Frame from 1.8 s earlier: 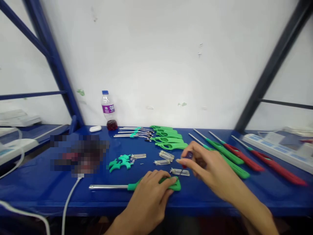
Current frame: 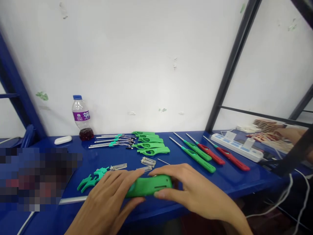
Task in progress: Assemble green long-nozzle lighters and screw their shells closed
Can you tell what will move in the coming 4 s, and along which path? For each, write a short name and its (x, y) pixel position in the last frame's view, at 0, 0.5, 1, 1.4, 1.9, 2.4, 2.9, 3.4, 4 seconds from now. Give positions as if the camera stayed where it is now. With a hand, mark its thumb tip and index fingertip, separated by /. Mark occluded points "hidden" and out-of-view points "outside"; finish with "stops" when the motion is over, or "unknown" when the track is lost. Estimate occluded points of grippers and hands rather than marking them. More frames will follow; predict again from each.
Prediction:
green long-nozzle lighter: (134, 188) (126, 176) (129, 177) (153, 160) (190, 145) (188, 153) (184, 153) (185, 155) (187, 158)
left hand: (142, 196)/(142, 174) (120, 175)/(127, 168) (112, 170)/(125, 161) (127, 180)/(140, 177) (134, 181)/(144, 179) (136, 179)/(145, 175) (143, 192)/(139, 160) (145, 198)/(139, 161) (141, 194)/(139, 161)
right hand: (154, 196)/(147, 177) (153, 197)/(145, 164) (147, 201)/(131, 172) (160, 167)/(157, 160) (191, 153)/(183, 142) (194, 164)/(185, 157) (179, 155)/(176, 153) (161, 149)/(159, 144) (163, 155)/(164, 151)

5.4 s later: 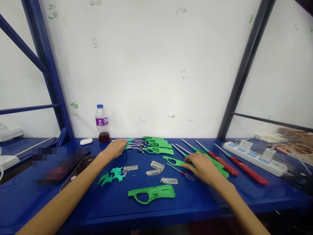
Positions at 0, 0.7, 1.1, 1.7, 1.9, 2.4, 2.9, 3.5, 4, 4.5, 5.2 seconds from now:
metal nozzle tube with teal collar and wires: hidden (120, 153) (121, 177) (121, 183) (122, 184) (123, 188) (123, 186) (125, 189) stops
right hand: (183, 164)/(185, 163) (171, 166)/(169, 164) (156, 185)/(153, 162) (153, 192)/(151, 179) (155, 195)/(154, 184) (157, 195)/(158, 197) (157, 200)/(158, 198) (157, 195)/(157, 197) (157, 195)/(159, 198) (157, 195)/(158, 197) (150, 182)/(152, 187)

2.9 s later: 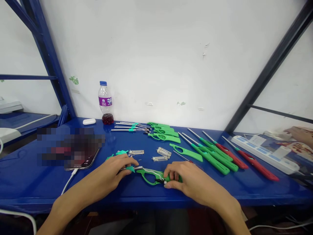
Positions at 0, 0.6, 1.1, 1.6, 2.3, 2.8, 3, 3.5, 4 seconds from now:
green lighter shell half, hollow side up: (159, 176) (159, 177) (159, 177) (159, 177) (159, 178) (159, 182) (159, 182) (161, 182) (163, 182)
metal nozzle tube with teal collar and wires: (130, 169) (131, 172) (131, 173) stops
left hand: (131, 169)/(139, 167) (130, 169)/(139, 170) (130, 167)/(138, 176) (120, 174)/(135, 173) (126, 172)/(138, 172) (132, 174)/(142, 175) (132, 174)/(143, 176) (133, 174)/(142, 176) (129, 157)/(132, 158)
right hand: (165, 185)/(166, 184) (165, 180)/(165, 183) (165, 181)/(166, 184) (165, 180)/(166, 183) (159, 168)/(160, 173) (164, 174)/(162, 182) (169, 177)/(166, 184) (163, 178)/(163, 179) (173, 187)/(173, 188)

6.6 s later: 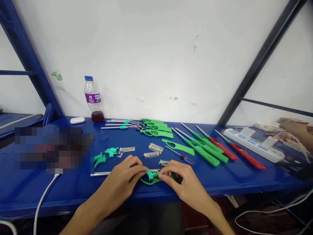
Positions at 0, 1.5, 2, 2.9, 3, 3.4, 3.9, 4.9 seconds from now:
left hand: (144, 170)/(151, 171) (139, 169)/(152, 171) (149, 175)/(152, 173) (148, 176)/(151, 172) (148, 176)/(151, 172) (148, 175)/(151, 171) (148, 176)/(151, 172) (148, 175)/(154, 165)

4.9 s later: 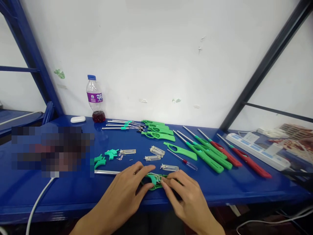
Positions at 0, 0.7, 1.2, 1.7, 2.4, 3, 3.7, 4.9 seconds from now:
clear plastic gas tank: (170, 168) (168, 167) (170, 163) (170, 165) (173, 164) (166, 162) (159, 166) (177, 169)
left hand: (149, 181)/(156, 170) (122, 156)/(127, 156) (121, 155)/(121, 160) (118, 155)/(120, 161) (130, 161)/(131, 166) (134, 163)/(132, 169) (135, 160)/(138, 160) (157, 170)/(160, 174)
right hand: (165, 184)/(161, 187) (170, 169)/(167, 166) (177, 162)/(178, 167) (176, 162)/(178, 168) (180, 162)/(180, 167) (170, 164)/(164, 165) (162, 168)/(159, 169) (179, 170)/(169, 172)

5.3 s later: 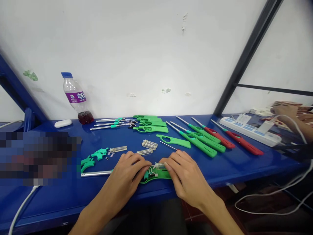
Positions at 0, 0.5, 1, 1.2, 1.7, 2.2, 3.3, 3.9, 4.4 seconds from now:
left hand: (148, 164)/(153, 167) (147, 164)/(153, 166) (147, 165)/(152, 167) (147, 165)/(152, 167) (147, 166)/(152, 168) (147, 169)/(153, 169) (144, 174)/(149, 160) (145, 174)/(147, 170) (144, 174)/(149, 168)
right hand: (167, 165)/(159, 165) (167, 164)/(158, 163) (167, 166)/(158, 161) (167, 166)/(157, 161) (167, 167)/(157, 162) (166, 168)/(157, 163) (164, 166)/(158, 166) (165, 165)/(159, 167) (161, 168)/(157, 168)

